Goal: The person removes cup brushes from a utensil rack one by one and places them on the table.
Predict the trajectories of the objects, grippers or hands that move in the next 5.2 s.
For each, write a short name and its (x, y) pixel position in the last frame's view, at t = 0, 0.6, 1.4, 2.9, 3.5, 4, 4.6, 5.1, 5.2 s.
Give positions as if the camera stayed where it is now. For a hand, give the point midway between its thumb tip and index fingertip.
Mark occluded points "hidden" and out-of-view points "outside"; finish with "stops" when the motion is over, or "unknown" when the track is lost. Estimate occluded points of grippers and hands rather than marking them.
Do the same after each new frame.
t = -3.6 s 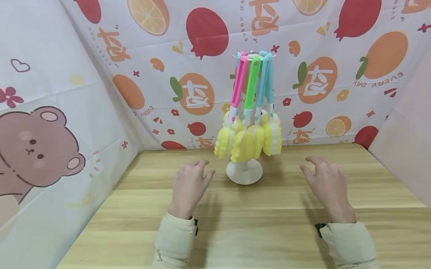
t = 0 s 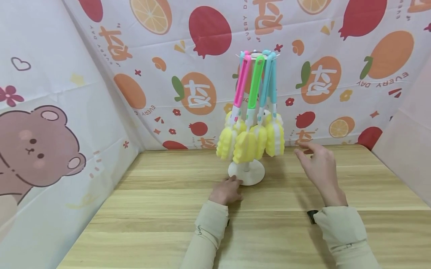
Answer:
blue-handled yellow sponge cup brush: (273, 108) (273, 108) (273, 108) (273, 108) (278, 107) (281, 107) (286, 108) (291, 112) (291, 113)
right hand: (287, 146) (283, 136) (275, 125) (262, 111) (267, 110) (270, 110) (274, 112) (278, 117) (279, 117)

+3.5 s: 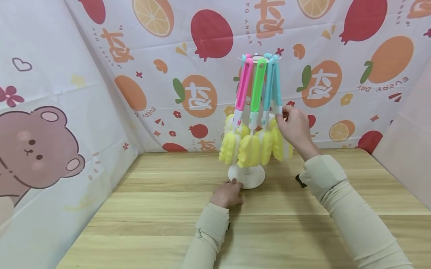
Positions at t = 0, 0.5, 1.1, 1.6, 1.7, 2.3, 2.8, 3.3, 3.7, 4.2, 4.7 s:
blue-handled yellow sponge cup brush: (279, 110) (283, 110) (287, 111) (292, 115) (292, 116) (295, 118) (297, 119) (299, 120) (300, 122) (302, 125) (306, 130)
right hand: (268, 113) (271, 113) (275, 114) (279, 120) (280, 120) (284, 122) (285, 122) (287, 122) (288, 124) (291, 126) (296, 130)

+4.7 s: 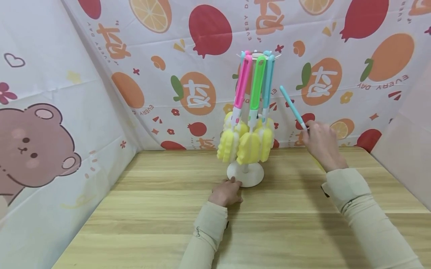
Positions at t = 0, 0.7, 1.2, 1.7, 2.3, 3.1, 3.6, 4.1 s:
blue-handled yellow sponge cup brush: (305, 129) (311, 134) (313, 136) (317, 139) (323, 141) (330, 152) (334, 156) (337, 158)
right hand: (295, 129) (300, 135) (305, 139) (311, 142) (316, 144) (323, 155) (326, 159) (330, 161)

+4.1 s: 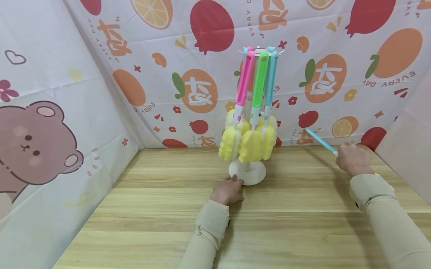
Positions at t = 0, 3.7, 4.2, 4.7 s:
blue-handled yellow sponge cup brush: (340, 156) (353, 181) stops
right hand: (333, 160) (329, 177) (330, 175) unknown

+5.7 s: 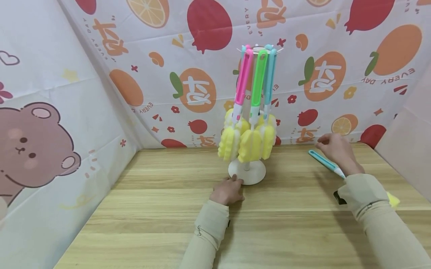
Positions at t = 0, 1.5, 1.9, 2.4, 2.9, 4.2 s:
right hand: (308, 143) (294, 134) (291, 131) (284, 130) (279, 127) (266, 118)

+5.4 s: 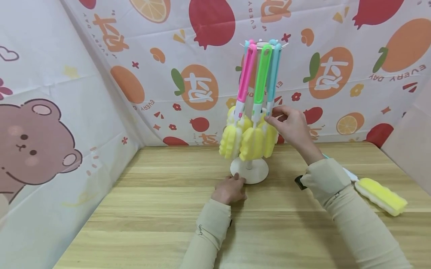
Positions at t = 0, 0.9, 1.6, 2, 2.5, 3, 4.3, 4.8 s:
blue-handled yellow sponge cup brush: (270, 107) (275, 107) (279, 108) (280, 108) (284, 108) (288, 109) (292, 116) (293, 118)
right hand: (257, 114) (261, 113) (266, 114) (267, 113) (270, 114) (274, 115) (279, 122) (280, 124)

